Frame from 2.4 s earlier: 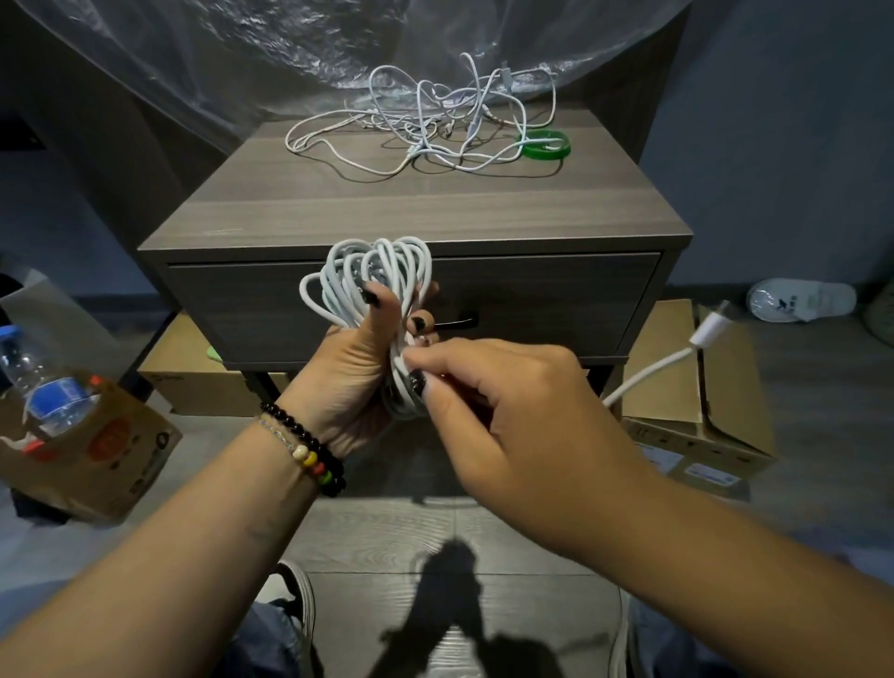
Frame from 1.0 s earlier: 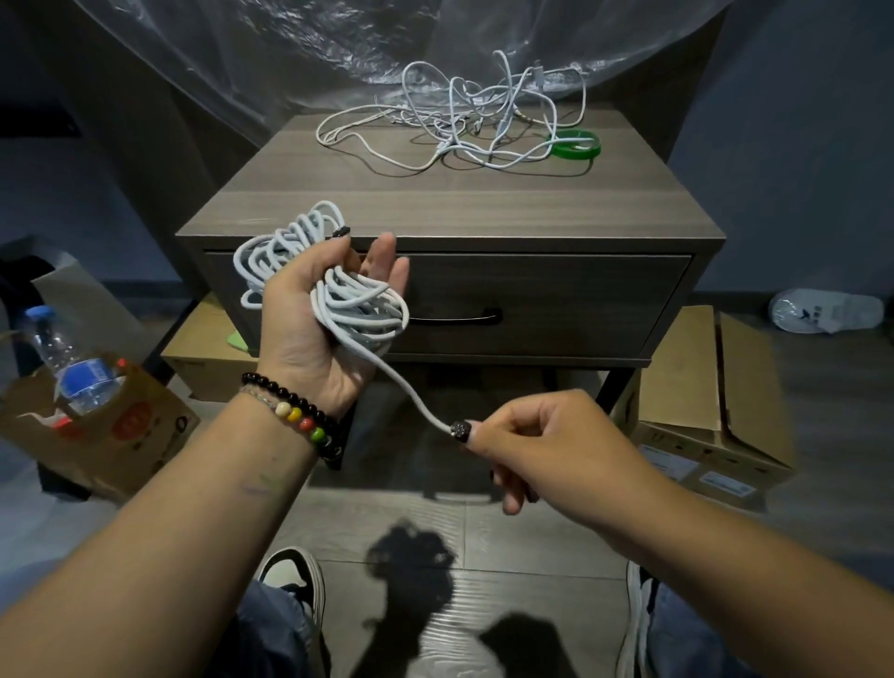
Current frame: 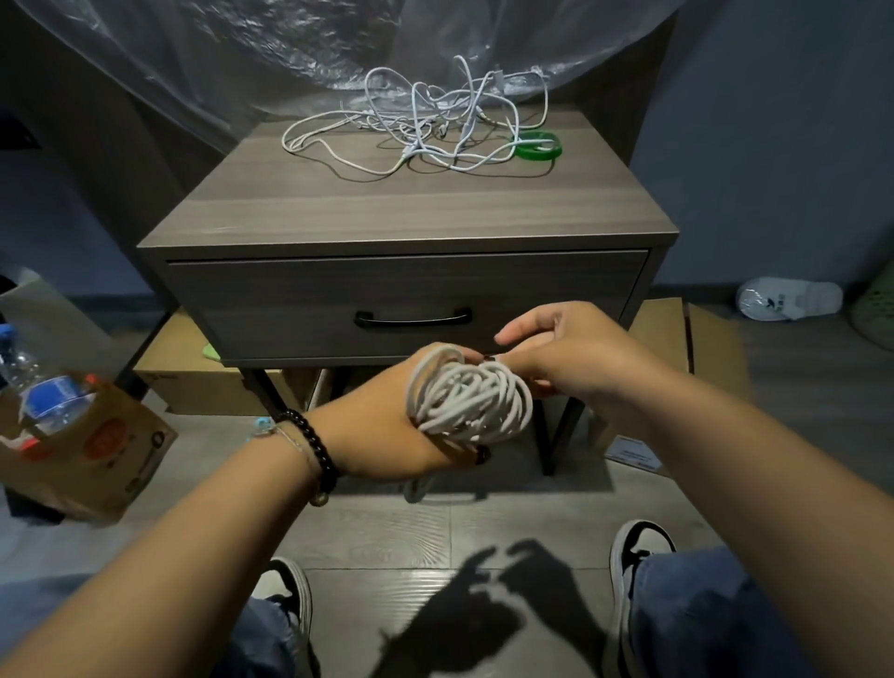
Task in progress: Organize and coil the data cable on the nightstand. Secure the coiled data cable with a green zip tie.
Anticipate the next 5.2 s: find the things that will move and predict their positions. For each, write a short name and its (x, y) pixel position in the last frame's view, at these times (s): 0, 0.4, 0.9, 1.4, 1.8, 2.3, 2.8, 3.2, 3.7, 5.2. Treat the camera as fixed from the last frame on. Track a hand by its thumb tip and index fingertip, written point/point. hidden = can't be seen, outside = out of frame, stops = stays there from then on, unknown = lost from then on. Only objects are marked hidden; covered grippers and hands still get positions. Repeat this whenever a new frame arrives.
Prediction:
thick white coiled data cable: (468, 398) (469, 388) (440, 337) (349, 220) (349, 174) (374, 191) (374, 192) (352, 196) (336, 214) (398, 284)
green cable tie: (536, 144) (536, 144) (536, 144) (536, 144) (536, 144) (564, 113) (555, 96) (538, 125) (437, 281) (486, 310)
left hand: (487, 456)/(497, 360) (477, 425)/(457, 346) (454, 374)/(444, 364) (403, 255)/(399, 264) (405, 203)/(396, 214) (430, 221)/(425, 229) (433, 220)/(430, 228) (417, 218)/(429, 216) (389, 242)/(420, 224) (445, 323)/(469, 312)
right hand: (484, 367)/(493, 345) (485, 334)/(494, 317) (503, 277)/(493, 258) (520, 180)/(504, 166) (576, 131)/(569, 133) (599, 115)/(579, 116) (570, 111)/(573, 72) (545, 181)/(553, 154) (495, 323)/(484, 308) (492, 235)/(494, 277)

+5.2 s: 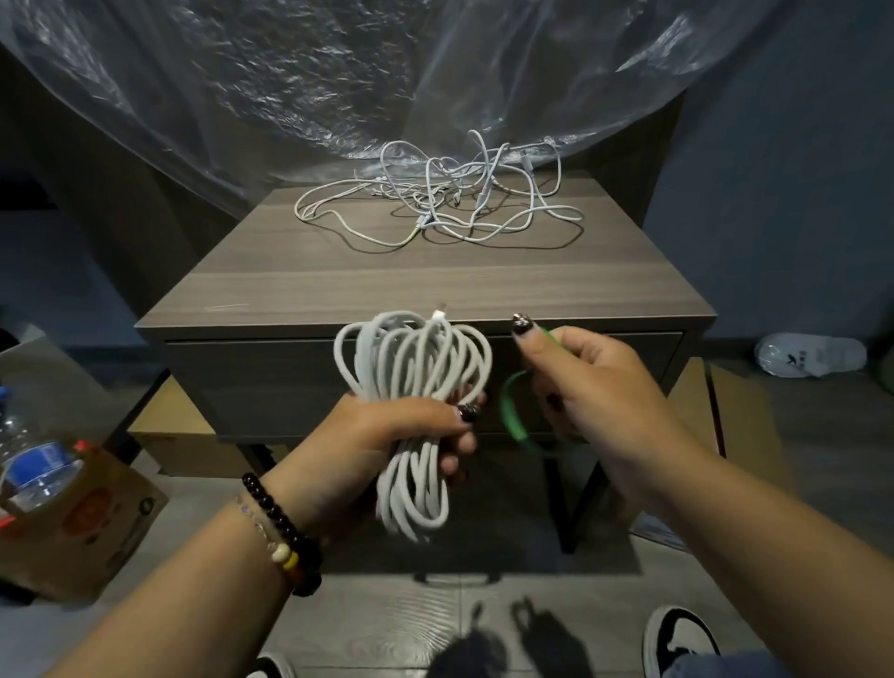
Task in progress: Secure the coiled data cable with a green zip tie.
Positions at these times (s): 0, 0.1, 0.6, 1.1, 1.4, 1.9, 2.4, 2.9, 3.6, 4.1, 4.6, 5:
thick white coiled data cable: (415, 389) (448, 415) (469, 451) (481, 457) (460, 442) (425, 409) (440, 389) (441, 384) (430, 353) (422, 319) (480, 460) (489, 591)
green cable tie: (513, 412) (529, 376) (451, 362) (438, 349) (533, 408) (459, 395) (441, 414) (429, 415) (441, 377) (444, 343) (464, 474) (454, 602)
left hand: (469, 438)/(495, 419) (493, 463)/(511, 437) (525, 480)/(549, 425) (532, 541)/(532, 472) (503, 517)/(509, 498) (485, 448)/(501, 422) (494, 432)/(505, 398) (495, 435)/(496, 395) (397, 332)/(485, 371) (401, 294)/(521, 329) (452, 396)/(499, 459) (471, 530)/(506, 580)
right hand: (518, 328)/(520, 374) (499, 317)/(481, 380) (416, 392)/(475, 412) (434, 371)/(473, 392) (500, 311)/(507, 367) (500, 420)/(471, 408) (471, 427)/(462, 433) (459, 426)/(469, 438) (486, 392)/(474, 385) (507, 376)/(496, 376) (505, 462)/(502, 463) (470, 486)/(479, 519)

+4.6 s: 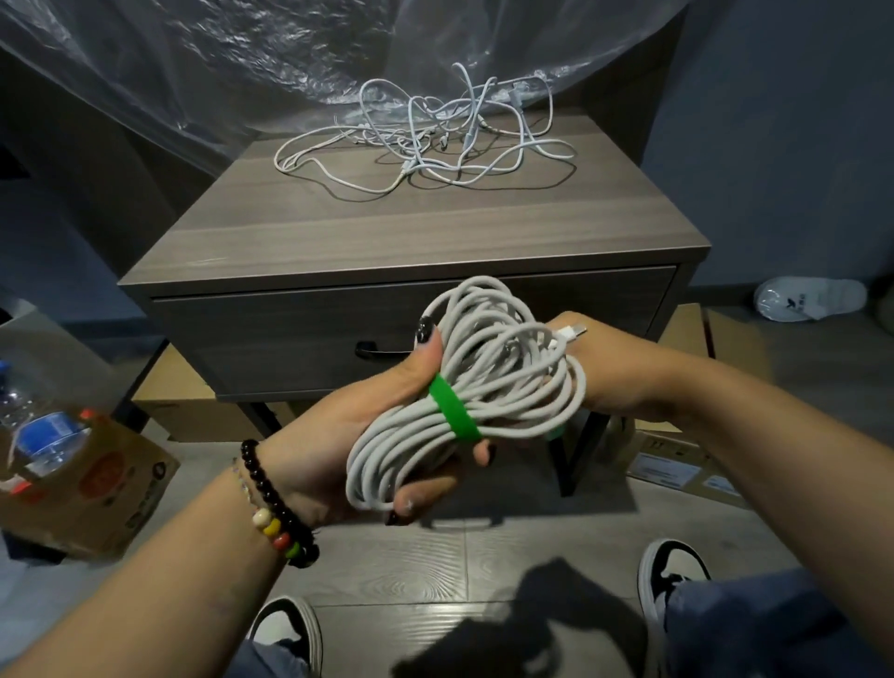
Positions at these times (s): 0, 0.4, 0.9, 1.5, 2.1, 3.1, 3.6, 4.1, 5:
thick white coiled data cable: (472, 398) (480, 511) (525, 534) (542, 518) (500, 530) (480, 367) (485, 357) (521, 385) (520, 334)
green cable tie: (455, 408) (448, 522) (503, 467) (511, 464) (545, 503) (487, 399) (490, 407) (538, 346) (531, 323)
left hand: (442, 336)/(492, 398) (461, 454)/(497, 502) (536, 546)/(556, 524) (553, 532)/(507, 446) (561, 477)/(528, 496) (484, 390)/(460, 315) (492, 386)/(487, 342) (531, 387)/(532, 355) (505, 346)/(528, 300)
right hand: (497, 398)/(493, 398) (463, 424)/(474, 455) (497, 441)/(486, 443) (482, 414)/(475, 393) (490, 445)/(497, 433) (543, 447)/(547, 436) (518, 446)/(506, 440) (591, 332)/(591, 372) (599, 350)/(602, 374)

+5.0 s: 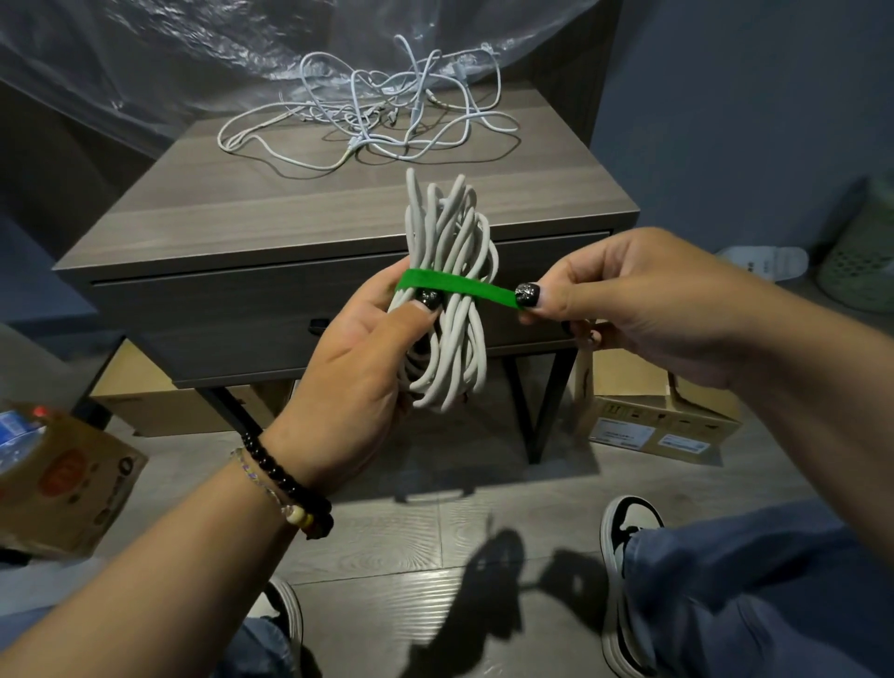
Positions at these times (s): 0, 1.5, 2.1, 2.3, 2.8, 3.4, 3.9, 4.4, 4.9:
thick white coiled data cable: (450, 296) (455, 290) (473, 305) (473, 304) (467, 323) (392, 326) (391, 323) (404, 322) (409, 323)
green cable tie: (458, 285) (453, 300) (476, 289) (476, 287) (469, 307) (406, 335) (404, 332) (415, 341) (419, 345)
left hand: (432, 307)/(459, 265) (447, 321)/(483, 312) (464, 316)/(508, 310) (461, 315)/(506, 307) (443, 343)/(500, 319) (379, 323)/(427, 325) (371, 322)/(416, 320) (382, 334)/(436, 324) (399, 342)/(434, 325)
right hand: (523, 307)/(523, 328) (486, 292)/(484, 311) (509, 266)/(511, 290) (511, 278)/(515, 301) (500, 290)/(511, 312) (441, 334)/(431, 330) (435, 315)/(429, 323) (442, 337)/(442, 337) (434, 346)/(421, 343)

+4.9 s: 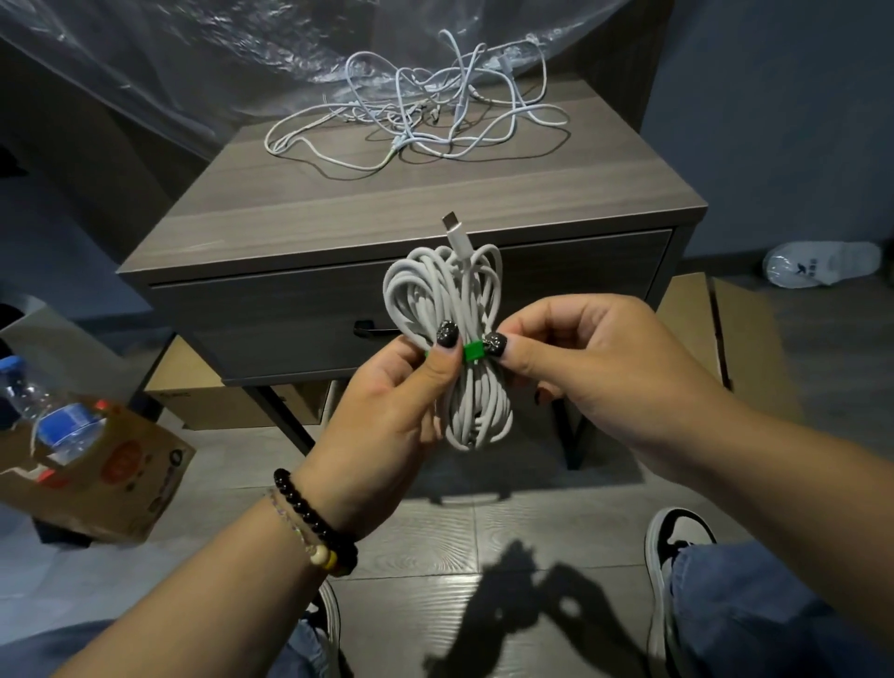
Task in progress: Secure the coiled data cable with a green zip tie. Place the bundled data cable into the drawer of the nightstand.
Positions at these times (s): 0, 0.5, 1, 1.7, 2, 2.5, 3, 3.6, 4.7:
thick white coiled data cable: (464, 328) (466, 351) (492, 299) (470, 344) (482, 356) (541, 323) (553, 294) (550, 312) (225, 344)
green cable tie: (474, 351) (458, 376) (468, 322) (472, 376) (480, 377) (523, 333) (527, 315) (520, 335) (218, 368)
nightstand drawer with black handle: (380, 315) (380, 315) (380, 315) (380, 315) (380, 315) (380, 315) (425, 305) (406, 388) (394, 526)
left hand: (454, 348)/(488, 330) (443, 358)/(490, 329) (449, 340)/(453, 291) (433, 394)/(454, 321) (456, 373)/(454, 332) (493, 333)/(487, 310) (434, 359)/(417, 305) (426, 400)/(374, 280) (179, 478)/(176, 383)
right hand: (490, 353)/(478, 350) (474, 394)/(466, 377) (490, 323)/(499, 328) (483, 388)/(477, 332) (492, 402)/(479, 361) (534, 345)/(539, 322) (535, 329)/(546, 296) (535, 344)/(552, 296) (227, 361)/(248, 340)

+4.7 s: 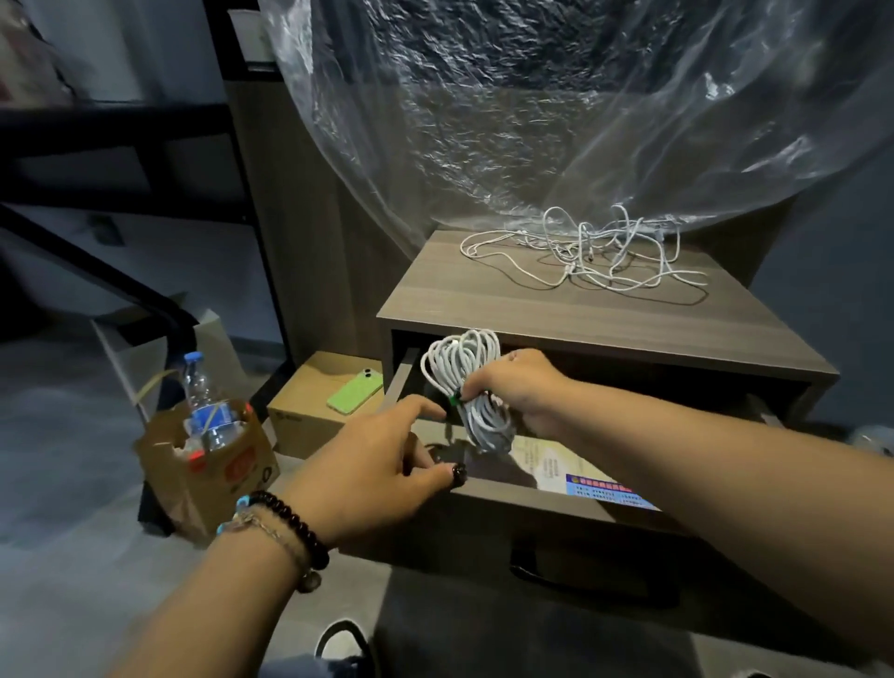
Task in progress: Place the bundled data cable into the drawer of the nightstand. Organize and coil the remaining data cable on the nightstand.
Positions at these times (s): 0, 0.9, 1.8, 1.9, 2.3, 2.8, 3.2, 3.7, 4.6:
thick white coiled data cable: (468, 384) (431, 427) (481, 381) (481, 381) hidden hidden hidden hidden hidden
green cable tie: (455, 400) (442, 419) (473, 374) (473, 374) hidden hidden hidden hidden hidden
nightstand drawer with black handle: (594, 556) (594, 556) (588, 475) (584, 460) (582, 408) (576, 392) (566, 389) stops
left hand: (462, 467)/(456, 402) (447, 478)/(419, 401) (488, 423)/(459, 350) (484, 408)/(458, 337) (504, 360)/(477, 301) (528, 351)/(513, 297) (539, 350)/(528, 307) (500, 313)/(483, 264) (501, 297)/(497, 283)
right hand: (458, 397)/(477, 385) (421, 407)/(451, 414) (668, 450)/(681, 399) (673, 434)/(692, 377) (660, 381)/(670, 328) (640, 377)/(663, 339) (588, 303)/(593, 275) (515, 254)/(518, 266) (584, 321)/(568, 324)

